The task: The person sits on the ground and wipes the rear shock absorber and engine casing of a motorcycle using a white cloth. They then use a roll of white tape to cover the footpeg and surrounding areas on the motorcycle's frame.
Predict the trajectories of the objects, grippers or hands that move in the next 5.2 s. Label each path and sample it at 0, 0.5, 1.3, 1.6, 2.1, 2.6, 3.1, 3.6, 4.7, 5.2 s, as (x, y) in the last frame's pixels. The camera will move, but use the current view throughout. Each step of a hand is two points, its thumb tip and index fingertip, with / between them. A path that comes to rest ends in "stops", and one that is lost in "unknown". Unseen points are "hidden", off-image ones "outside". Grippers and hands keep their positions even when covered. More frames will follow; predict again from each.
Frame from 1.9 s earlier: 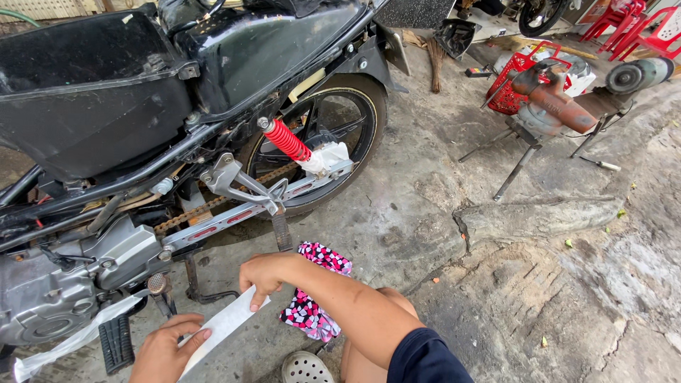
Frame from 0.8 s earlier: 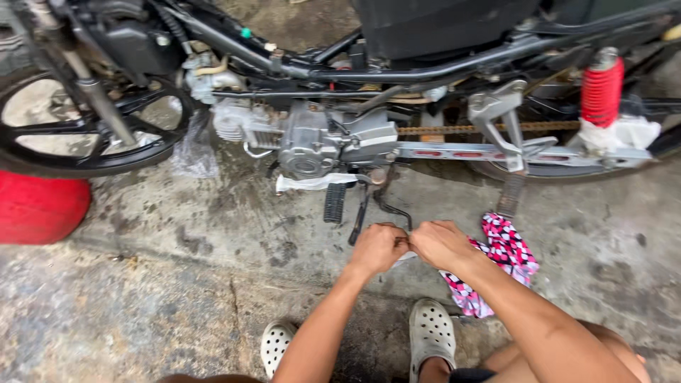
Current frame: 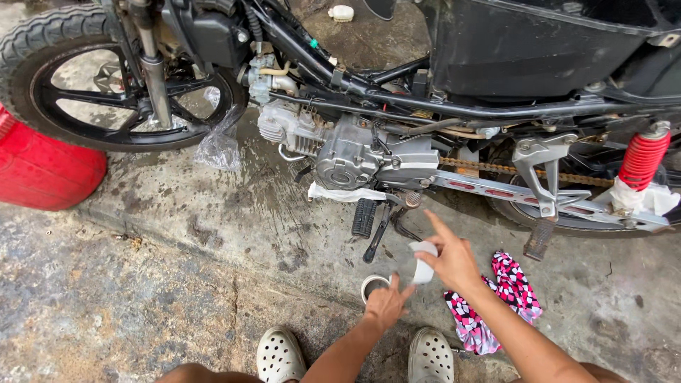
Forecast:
strip of white tape: (424, 261) (410, 238) (398, 210) (397, 207) (396, 203) (397, 201) (391, 193) (390, 195) stops
left hand: (411, 313)/(417, 285) (418, 247)/(410, 241) (386, 196)/(386, 208) (387, 199)/(389, 211) (385, 195)/(387, 202) (388, 193)/(391, 202) (397, 211)/(400, 195) (401, 213)/(404, 197) (410, 208)/(408, 196) (399, 221)/(395, 203)
right hand: (418, 260)/(425, 216) (423, 241)/(426, 236) (407, 223)/(427, 215) (415, 219)/(434, 210) (415, 218)/(430, 209) (419, 213)/(432, 204) (420, 212)/(428, 203) (419, 214)/(426, 206) (427, 213)/(421, 194) (412, 220)/(421, 195)

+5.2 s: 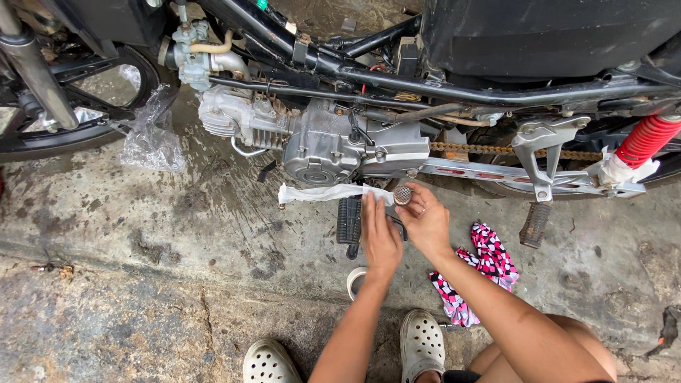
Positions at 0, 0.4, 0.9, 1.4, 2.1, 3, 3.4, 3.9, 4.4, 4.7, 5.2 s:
roll of white tape: (359, 283) (359, 283) (359, 283) (359, 283) (359, 283) (392, 273) (430, 247) (414, 263) (402, 268) (412, 284) (362, 268)
strip of white tape: hidden hidden hidden hidden hidden hidden hidden (437, 240) (433, 248) (425, 288) (412, 268)
left hand: (388, 221)/(382, 202) (387, 201)/(391, 203) (373, 202)/(376, 190) (381, 203)/(379, 186) (384, 202)/(395, 197) (400, 305)/(394, 300) (438, 282)/(432, 278) (433, 271)/(418, 245) (416, 265)/(416, 266) (416, 281)/(413, 283) (387, 288)/(382, 263)
right hand: (400, 217)/(408, 188) (402, 216)/(402, 192) (391, 213)/(389, 192) (387, 211)/(393, 194) (398, 212)/(397, 191) (447, 261)/(431, 238) (448, 250)/(442, 234) (443, 226)/(440, 220) (447, 243)/(450, 210) (418, 292)/(420, 281) (408, 276)/(403, 266)

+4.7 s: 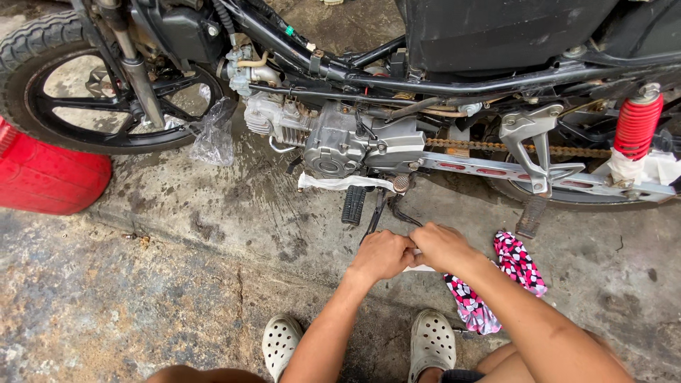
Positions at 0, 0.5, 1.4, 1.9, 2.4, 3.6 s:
roll of white tape: (411, 263) (375, 254) (381, 277) stops
strip of white tape: (421, 266) (403, 239) (399, 178) (405, 181) (407, 182) (401, 184)
left hand: (409, 255)/(409, 259) (395, 273)/(393, 251) (385, 182)/(387, 186) (391, 178)/(391, 184) (392, 181)/(393, 176) (399, 204)/(401, 180)
right hand: (416, 271)/(420, 262) (399, 245)/(396, 238) (409, 181)/(410, 181) (417, 178)/(418, 184) (415, 188)/(415, 193) (410, 204)/(411, 199)

